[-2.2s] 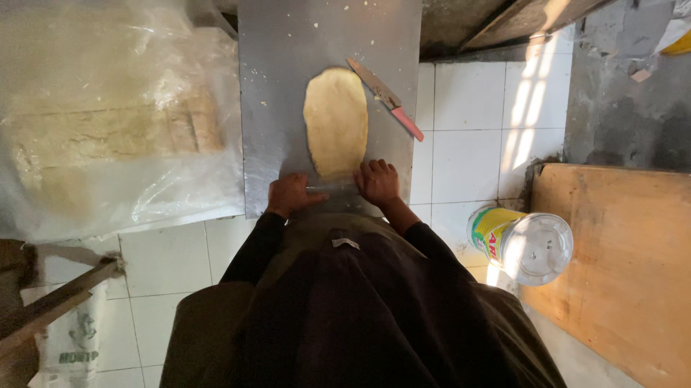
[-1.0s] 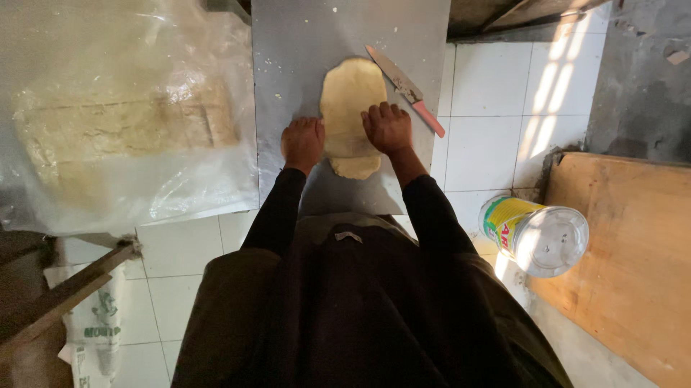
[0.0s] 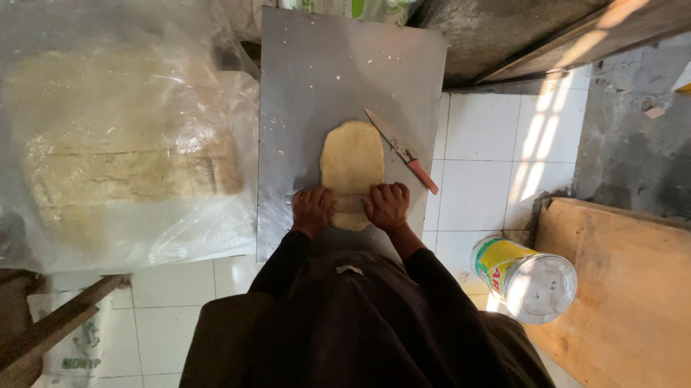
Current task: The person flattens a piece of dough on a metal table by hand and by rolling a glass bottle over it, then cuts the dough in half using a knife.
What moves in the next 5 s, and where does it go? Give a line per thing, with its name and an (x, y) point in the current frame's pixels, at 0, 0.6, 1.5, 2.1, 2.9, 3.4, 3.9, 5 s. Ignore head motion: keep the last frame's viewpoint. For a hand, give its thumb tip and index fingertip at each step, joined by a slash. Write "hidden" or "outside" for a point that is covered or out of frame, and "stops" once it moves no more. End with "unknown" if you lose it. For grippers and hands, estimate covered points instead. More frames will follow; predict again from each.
clear glass bottle: (344, 203) (352, 159) (347, 205) (345, 182) (350, 128) (351, 171) (352, 138) (355, 116)
flat oval piece of dough: (352, 175) (352, 167) (351, 159) (350, 161) (351, 162) (354, 164) (354, 166) (361, 135)
left hand: (335, 200)/(331, 191) (328, 126)/(322, 131) (338, 214)/(327, 191) (326, 174)/(322, 170) (324, 102)/(319, 111) (340, 179)/(331, 161) (337, 127)/(332, 121) (345, 117)/(337, 92)
right hand: (365, 196)/(371, 186) (369, 134)/(380, 135) (356, 215)/(368, 186) (367, 183)/(370, 167) (371, 103)/(380, 107) (369, 183)/(378, 160) (365, 121)/(383, 94) (364, 115)/(390, 83)

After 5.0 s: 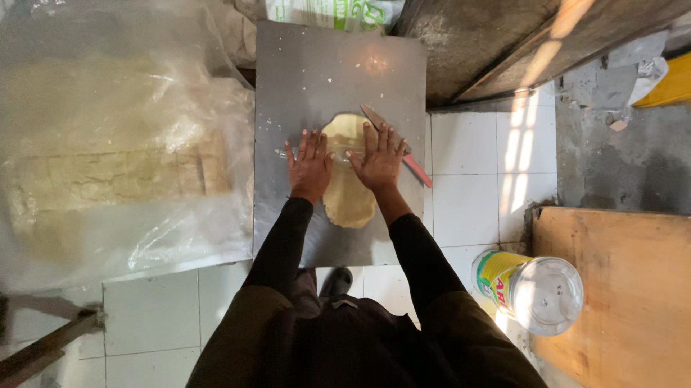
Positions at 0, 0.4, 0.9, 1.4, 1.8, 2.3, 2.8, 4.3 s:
clear glass bottle: (340, 154) (339, 197) (335, 231) (340, 229) (339, 227) (338, 240) (332, 228) (334, 184)
flat oval piece of dough: (348, 170) (345, 204) (339, 200) (343, 195) (341, 184) (343, 186) stops
left hand: (332, 155)/(322, 134) (318, 176)/(309, 167) (312, 228)/(303, 213) (325, 218)/(314, 199) (329, 229)/(319, 210) (322, 249)/(317, 224) (323, 233)/(320, 217) (328, 183)/(316, 164)
right hand: (349, 152)/(369, 122) (345, 168)/(363, 141) (340, 246)/(362, 213) (355, 209)/(366, 186) (356, 221)/(363, 200) (356, 251)/(366, 230) (342, 227)/(359, 207) (344, 185)/(362, 157)

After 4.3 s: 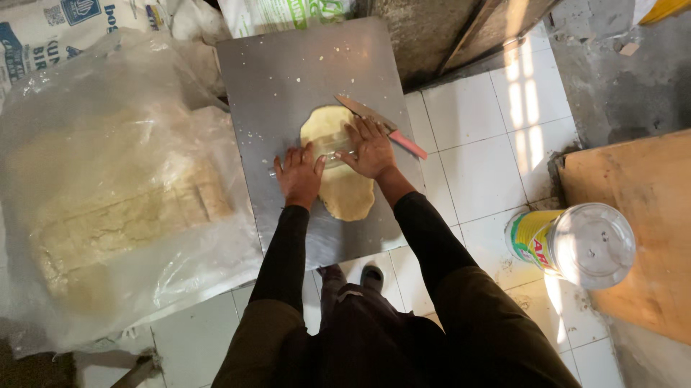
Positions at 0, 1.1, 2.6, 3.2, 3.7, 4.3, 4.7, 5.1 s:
clear glass bottle: (329, 157) (348, 210) (321, 183) (314, 151) (325, 162) (348, 221) (354, 205) (363, 191)
flat oval piece of dough: (337, 163) (331, 176) (341, 175) (342, 173) (343, 167) (341, 169) stops
left hand: (323, 158)/(308, 144) (339, 235)/(333, 208) (288, 165)/(287, 174) (286, 119)/(281, 131) (311, 157)/(299, 155) (331, 233)/(327, 205) (345, 194)/(341, 183) (365, 167)/(356, 164)
right hand: (338, 155)/(350, 124) (359, 209)/(366, 182) (328, 172)/(335, 161) (328, 116)/(338, 116) (337, 156)/(347, 136) (367, 245)/(378, 218) (358, 222)/(383, 206) (362, 213)/(384, 203)

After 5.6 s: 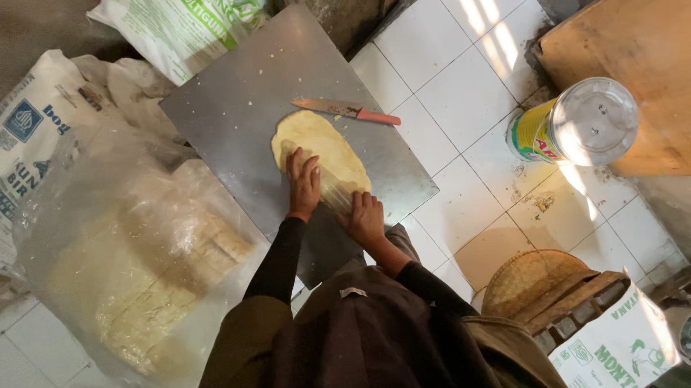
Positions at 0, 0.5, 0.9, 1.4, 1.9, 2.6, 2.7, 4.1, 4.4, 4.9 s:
clear glass bottle: (335, 192) (343, 191) (362, 172) (342, 188) (339, 175) (307, 139) (304, 132) (343, 210) (328, 208) (307, 192)
left hand: (319, 168)/(317, 157) (339, 158)/(336, 158) (359, 131)/(354, 139) (336, 197)/(321, 180) (336, 183)/(317, 174) (273, 126)/(277, 139) (266, 120)/(270, 133) (349, 226)/(324, 220) (334, 217)/(308, 214) (311, 206)/(287, 198)
right hand: (337, 216)/(354, 193) (345, 200)/(358, 174) (356, 191)/(372, 171) (363, 196)/(355, 168) (351, 171)/(346, 148) (304, 103)/(312, 98) (297, 93)/(307, 91) (352, 207)/(337, 185) (328, 189)/(325, 181) (297, 155)/(306, 152)

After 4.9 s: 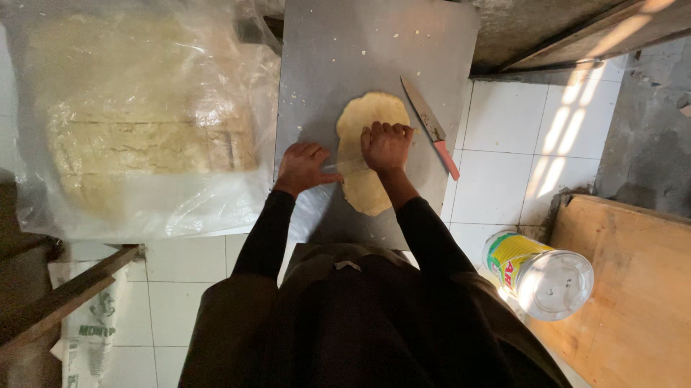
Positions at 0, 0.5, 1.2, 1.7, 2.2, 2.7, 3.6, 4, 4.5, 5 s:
clear glass bottle: (348, 165) (355, 175) (359, 134) (360, 99) (356, 133) (379, 181) (379, 120) (376, 102) (373, 145) (364, 135)
left hand: (341, 178)/(327, 154) (342, 187)/(341, 168) (349, 110)/(340, 112) (351, 45)/(342, 58) (347, 145)/(343, 114) (369, 190)/(368, 163) (356, 99)/(348, 106) (354, 75)/(344, 82) (365, 160)/(359, 130) (357, 143)/(348, 119)
right hand: (368, 129)/(376, 133) (370, 174)/(379, 157) (380, 113)/(387, 118) (376, 77)/(388, 75) (360, 153)/(378, 122) (391, 191)/(403, 170) (398, 82)/(405, 76) (393, 55)/(403, 50) (391, 141)/(400, 125) (380, 139)/(391, 118)

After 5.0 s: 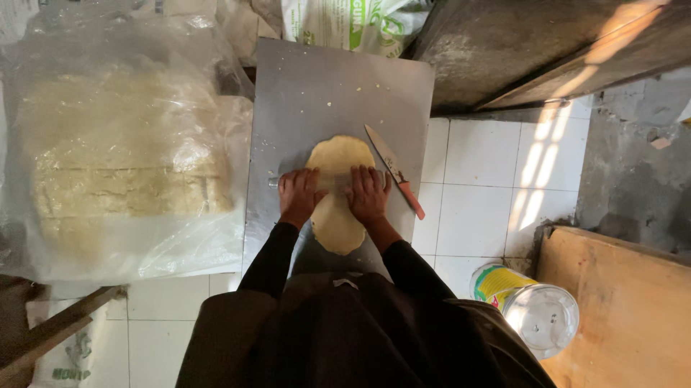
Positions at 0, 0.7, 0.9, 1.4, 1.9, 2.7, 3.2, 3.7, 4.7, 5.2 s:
clear glass bottle: (333, 182) (339, 153) (343, 140) (342, 157) (345, 202) (346, 213) (339, 235) (331, 199) (344, 143) (344, 177)
left hand: (327, 189)/(317, 168) (320, 122)/(315, 134) (323, 107)/(319, 119) (328, 138)/(320, 141) (335, 209)/(325, 191) (341, 227)/(330, 204) (330, 243)/(322, 223) (320, 207)/(310, 188) (323, 106)/(315, 109) (335, 172)/(323, 167)
right hand: (348, 185)/(356, 166) (358, 129)/(363, 132) (362, 105)/(368, 110) (360, 138)/(369, 123) (360, 211)/(375, 189) (362, 204)/(369, 184) (362, 241)/(363, 221) (353, 191)/(356, 184) (371, 120)/(376, 120) (349, 147)/(360, 118)

